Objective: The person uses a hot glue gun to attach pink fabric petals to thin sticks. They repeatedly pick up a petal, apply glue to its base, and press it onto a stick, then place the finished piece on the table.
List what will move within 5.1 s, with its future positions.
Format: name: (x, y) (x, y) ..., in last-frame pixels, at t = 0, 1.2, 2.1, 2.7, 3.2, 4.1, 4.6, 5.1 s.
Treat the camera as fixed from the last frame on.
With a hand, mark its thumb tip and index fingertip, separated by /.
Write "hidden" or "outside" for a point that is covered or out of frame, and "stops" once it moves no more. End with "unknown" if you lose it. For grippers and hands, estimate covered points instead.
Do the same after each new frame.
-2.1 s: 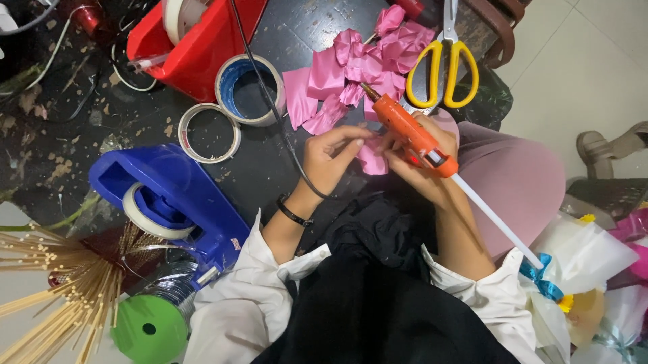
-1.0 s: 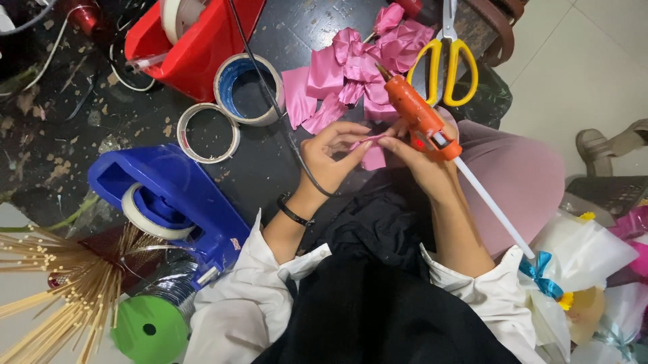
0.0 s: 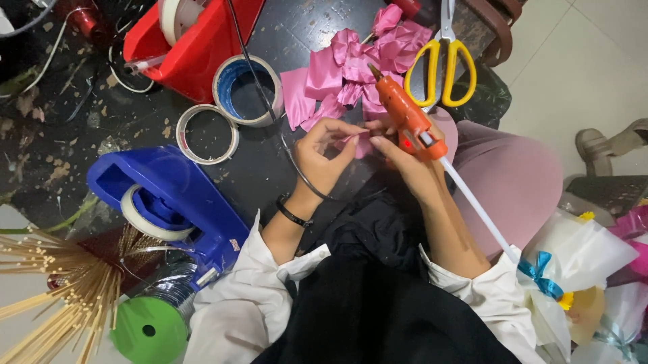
orange hot glue gun: (409, 116) (393, 155) (389, 148) (417, 132) (424, 129) (423, 134) (423, 131) (433, 118)
pink fabric petal: (363, 144) (333, 119) (329, 119) (360, 137) (362, 138) (355, 138) (359, 140) (368, 140)
left hand: (358, 136)/(357, 130) (321, 121)/(319, 109) (322, 118)/(324, 107) (352, 131)/(353, 119) (358, 131)/(359, 119) (372, 145)/(360, 108) (374, 149)/(366, 110) (352, 132)/(363, 111)
right hand: (362, 132)/(380, 129) (380, 167)/(380, 166) (380, 156)/(383, 162) (378, 142)/(392, 142) (383, 138)/(400, 134) (386, 143)/(402, 136) (384, 153)/(400, 134) (389, 135)/(409, 133)

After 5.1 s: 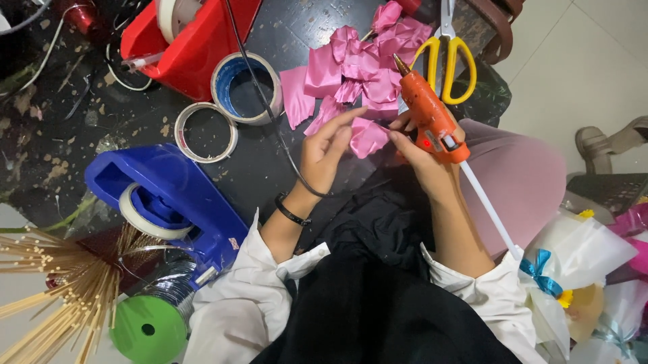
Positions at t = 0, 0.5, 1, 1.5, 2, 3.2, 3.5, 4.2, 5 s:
orange hot glue gun: (431, 115) (432, 116) (399, 148) (393, 146) (393, 146) (403, 144) (410, 143) (421, 142) (436, 117)
pink fabric petal: (367, 138) (361, 132) (339, 110) (343, 110) (343, 110) (339, 111) (339, 112) (341, 108) (363, 126)
left hand: (351, 130)/(361, 108) (342, 124)/(338, 120) (314, 114)/(317, 105) (313, 117)/(316, 109) (313, 119)/(316, 110) (319, 117)/(314, 112) (322, 117)/(316, 113) (327, 115)/(325, 110) (348, 128)/(351, 121)
right hand: (387, 132)/(408, 131) (396, 128)/(409, 124) (375, 158)/(380, 146) (374, 151)/(376, 152) (377, 155)/(378, 154) (386, 155)/(379, 150) (395, 155)/(387, 141) (413, 158)/(398, 135) (392, 133)/(410, 132)

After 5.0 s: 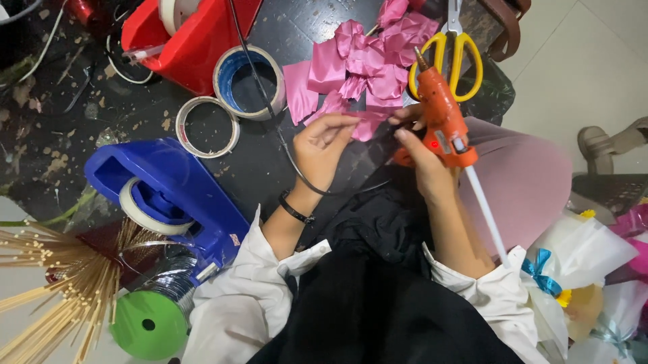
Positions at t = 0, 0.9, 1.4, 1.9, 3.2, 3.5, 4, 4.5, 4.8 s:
orange hot glue gun: (442, 115) (430, 113) (410, 137) (395, 132) (390, 121) (389, 117) (413, 105) (405, 103) (406, 107)
pink fabric petal: (368, 123) (371, 134) (367, 136) (364, 135) stops
left hand: (352, 125)/(355, 118) (358, 128)/(360, 119) (357, 127)/(362, 120) (354, 125)/(363, 116) (361, 129)/(355, 113) (368, 133)/(354, 111) (358, 124)/(351, 104) (355, 122)/(355, 105) (355, 120)/(350, 114)
right hand: (397, 131)/(415, 130) (380, 126)/(405, 127) (382, 131)/(395, 135) (379, 128)/(388, 132) (372, 133)/(383, 127) (373, 135)/(382, 123) (379, 126)/(387, 115) (366, 123)/(389, 99) (368, 121)/(387, 103)

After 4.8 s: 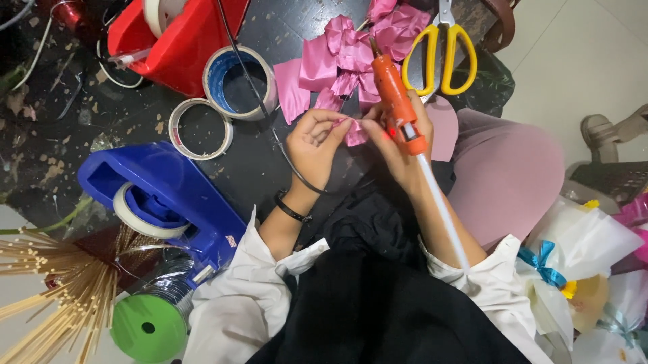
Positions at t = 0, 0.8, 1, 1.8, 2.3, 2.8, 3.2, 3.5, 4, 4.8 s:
orange hot glue gun: (398, 102) (410, 106) (405, 108) (440, 109) (438, 115) (437, 119) (429, 117) (424, 120) stops
pink fabric petal: (353, 130) (364, 131) (365, 139) (355, 116) (350, 116) (341, 113) (340, 110) (341, 108) (347, 109) (369, 140)
left hand: (348, 118)/(343, 111) (358, 127)/(350, 117) (368, 134)/(365, 120) (349, 122)/(344, 111) (344, 121)/(338, 111) (341, 121)/(325, 109) (340, 120)/(305, 118) (343, 117)/(342, 111) (354, 128)/(331, 125) (372, 140)/(363, 132)
right hand: (360, 118)/(379, 99) (366, 121)/(389, 108) (366, 127)/(388, 117) (379, 110)/(396, 113) (383, 119)/(392, 115) (390, 118)/(396, 125) (398, 125)/(395, 126) (390, 129)/(391, 128) (379, 131)/(386, 128) (372, 130)/(387, 130)

